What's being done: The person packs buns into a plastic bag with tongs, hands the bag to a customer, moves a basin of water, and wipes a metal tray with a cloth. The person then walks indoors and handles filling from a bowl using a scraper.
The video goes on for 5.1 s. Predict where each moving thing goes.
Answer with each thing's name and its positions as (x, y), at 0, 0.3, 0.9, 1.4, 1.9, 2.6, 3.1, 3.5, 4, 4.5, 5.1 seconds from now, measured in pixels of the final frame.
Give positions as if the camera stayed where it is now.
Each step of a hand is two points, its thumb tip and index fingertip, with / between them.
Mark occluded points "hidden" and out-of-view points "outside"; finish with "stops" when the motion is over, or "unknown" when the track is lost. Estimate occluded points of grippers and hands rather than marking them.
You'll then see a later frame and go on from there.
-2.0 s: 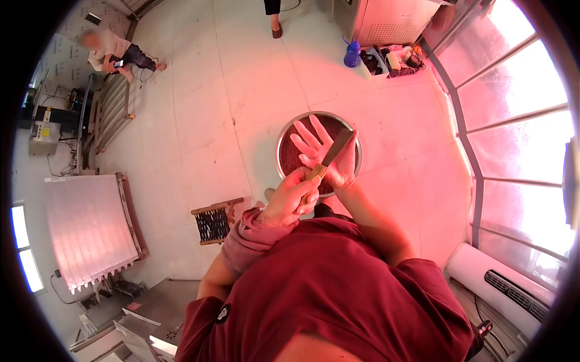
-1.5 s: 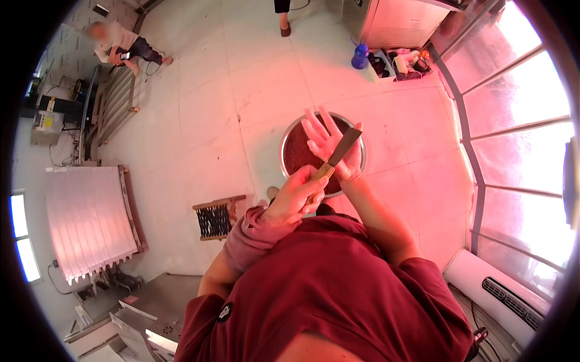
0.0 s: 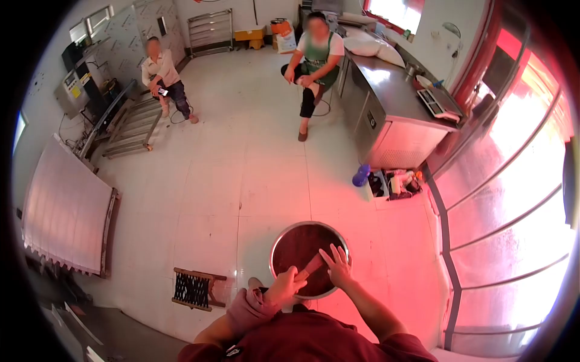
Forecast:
wooden-handled metal scraper: (309, 269) (311, 260) (320, 260) (320, 269) (324, 262) (334, 263) (332, 266) (324, 263) (324, 265) (320, 270) (321, 255)
left hand: (307, 282)/(297, 278) (306, 271)/(300, 276) (307, 262)/(318, 272) (306, 271)/(313, 283) (317, 277)/(311, 271) (327, 276)/(318, 271) (330, 278)/(321, 273) (324, 277)/(317, 281) (324, 281)/(324, 273) (323, 280)/(313, 278) (314, 266)/(305, 261)
right hand: (332, 270)/(322, 251) (329, 262)/(332, 246) (332, 272)/(331, 253) (333, 270)/(337, 249) (367, 249)/(339, 243) (362, 251)/(336, 246) (348, 259)/(345, 262) (338, 258)/(335, 259) (329, 246)/(338, 244) (327, 247)/(340, 233) (357, 242)/(356, 244)

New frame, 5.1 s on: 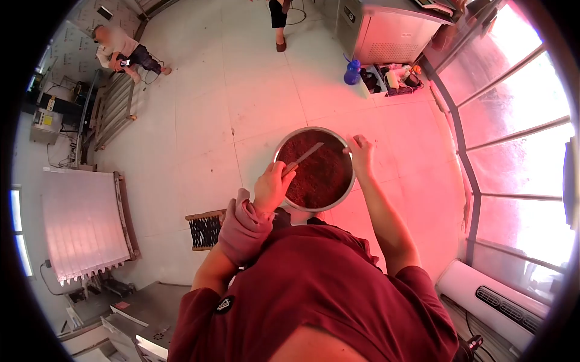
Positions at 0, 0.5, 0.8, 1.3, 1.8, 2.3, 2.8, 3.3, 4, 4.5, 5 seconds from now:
wooden-handled metal scraper: (300, 159) (308, 173) (310, 183) (309, 186) (306, 181) (307, 166) (319, 175) (316, 164) (308, 149) (316, 160) (310, 160)
left hand: (295, 174)/(284, 170) (307, 183)/(300, 182) (295, 190)/(291, 191) (301, 190)/(297, 189) (302, 189)/(299, 189) (301, 172)/(309, 189) (313, 184)/(313, 201) (306, 174)/(310, 194) (306, 169)/(291, 162) (310, 175)/(299, 171) (294, 164)/(308, 178)
right hand: (345, 138)/(345, 142) (305, 147)/(308, 135) (332, 144)/(334, 134) (315, 151)/(315, 141) (307, 155)/(308, 140) (339, 149)/(329, 151) (326, 144)/(324, 150) (315, 151)/(312, 151) (315, 154)/(313, 152) (319, 165)/(317, 167) (311, 159)/(309, 158)

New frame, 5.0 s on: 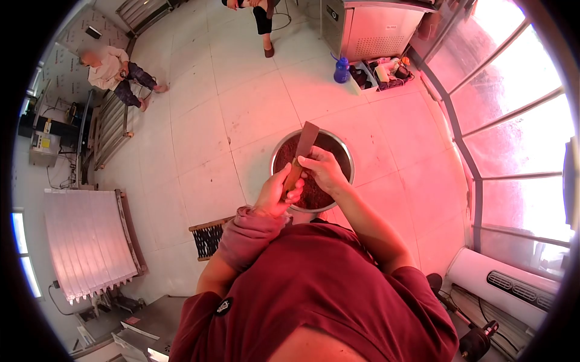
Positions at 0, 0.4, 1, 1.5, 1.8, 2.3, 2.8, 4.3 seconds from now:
wooden-handled metal scraper: (301, 157) (302, 160) (309, 167) (306, 161) (311, 157) (292, 160) (319, 180) (304, 163)
left hand: (286, 163)/(301, 175) (291, 169)/(304, 184) (295, 171)/(310, 187) (306, 174)/(298, 176) (306, 175)/(295, 167) (291, 179)/(279, 175) (314, 194)/(306, 196) (301, 178)/(290, 173)
right hand: (302, 157)/(301, 156) (300, 157)/(302, 164) (318, 167)/(320, 171) (322, 153)/(321, 159) (304, 153)/(308, 159) (331, 130)/(324, 134) (350, 129)/(316, 125) (316, 173)/(320, 144)

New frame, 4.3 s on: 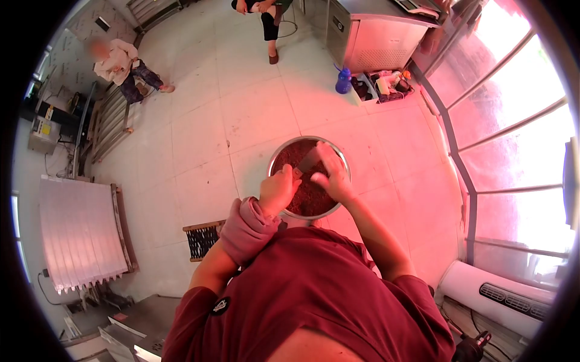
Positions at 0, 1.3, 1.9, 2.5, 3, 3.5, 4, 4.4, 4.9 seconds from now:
wooden-handled metal scraper: (304, 166) (318, 170) (326, 166) (304, 161) (275, 182) (243, 181) (235, 185) (240, 202) (248, 209)
left hand: (300, 181)/(289, 175) (308, 187)/(300, 184) (316, 181)/(307, 177) (297, 175)/(289, 171) (273, 190)/(264, 187) (237, 192)/(243, 200) (234, 200)/(237, 208) (237, 220)/(238, 224) (243, 222)/(241, 217)
right hand: (315, 177)/(321, 148) (359, 129)/(317, 119) (365, 128)/(322, 116) (324, 156)/(320, 148) (293, 194)/(286, 164) (322, 181)/(330, 186) (256, 189)/(252, 182) (301, 173)/(297, 175) (284, 164)/(271, 165)

